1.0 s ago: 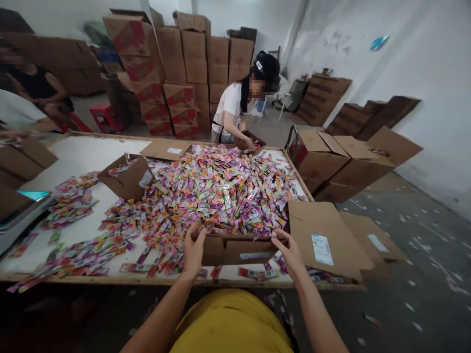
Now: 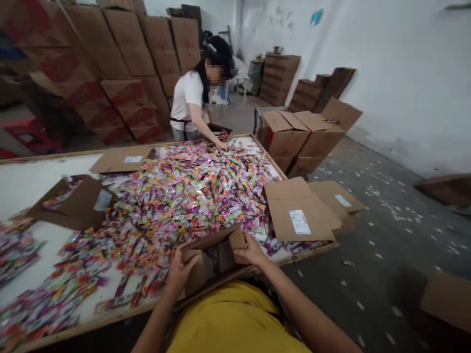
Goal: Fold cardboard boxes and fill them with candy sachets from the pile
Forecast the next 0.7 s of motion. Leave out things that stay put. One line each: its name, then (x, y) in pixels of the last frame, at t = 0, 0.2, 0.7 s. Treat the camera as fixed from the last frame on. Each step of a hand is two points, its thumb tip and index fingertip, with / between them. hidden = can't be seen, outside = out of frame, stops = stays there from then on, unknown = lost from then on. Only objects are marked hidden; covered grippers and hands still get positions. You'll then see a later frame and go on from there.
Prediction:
left hand: (196, 255)/(194, 245) (198, 256)/(198, 247) (197, 263)/(202, 250)
right hand: (237, 252)/(242, 229) (237, 249)/(237, 220) (240, 260)/(234, 246)

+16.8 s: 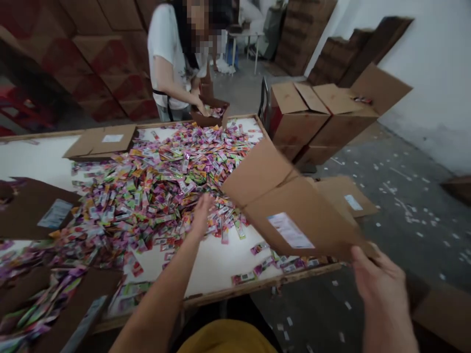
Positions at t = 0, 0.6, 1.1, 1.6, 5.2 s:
brown cardboard box with white label: (294, 208) (185, 253) (202, 260) (187, 271) hidden
left hand: (211, 195)/(214, 194) (147, 239)/(135, 232) (181, 267)/(178, 237) (173, 257)/(173, 251) (147, 258)/(145, 235)
right hand: (350, 246)/(356, 240) (231, 247)/(234, 241) (222, 260)/(231, 243) (199, 293)/(205, 245) (181, 224)/(178, 222)

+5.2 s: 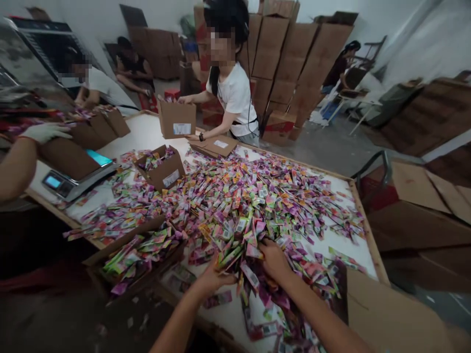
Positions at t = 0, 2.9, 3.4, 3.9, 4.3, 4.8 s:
brown cardboard box with white label: hidden (255, 276) (159, 261) (146, 249) (147, 248) (156, 254)
left hand: (239, 274)/(233, 245) (200, 267)/(213, 270) (67, 259)/(67, 259) (105, 218)/(85, 211) (104, 212)/(99, 212) (116, 256)/(121, 260)

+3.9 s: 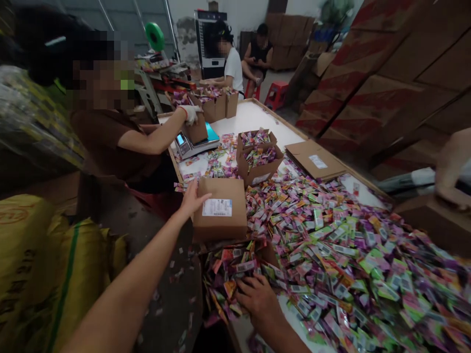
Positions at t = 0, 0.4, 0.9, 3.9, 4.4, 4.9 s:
brown cardboard box with white label: (230, 250) (230, 250) (237, 265) (214, 247) stops
left hand: (210, 197)/(199, 182) (212, 193)/(208, 190) (214, 248)/(215, 253) outside outside outside
right hand: (237, 302)/(232, 295) (234, 297)/(229, 294) (240, 290)/(236, 289) unknown

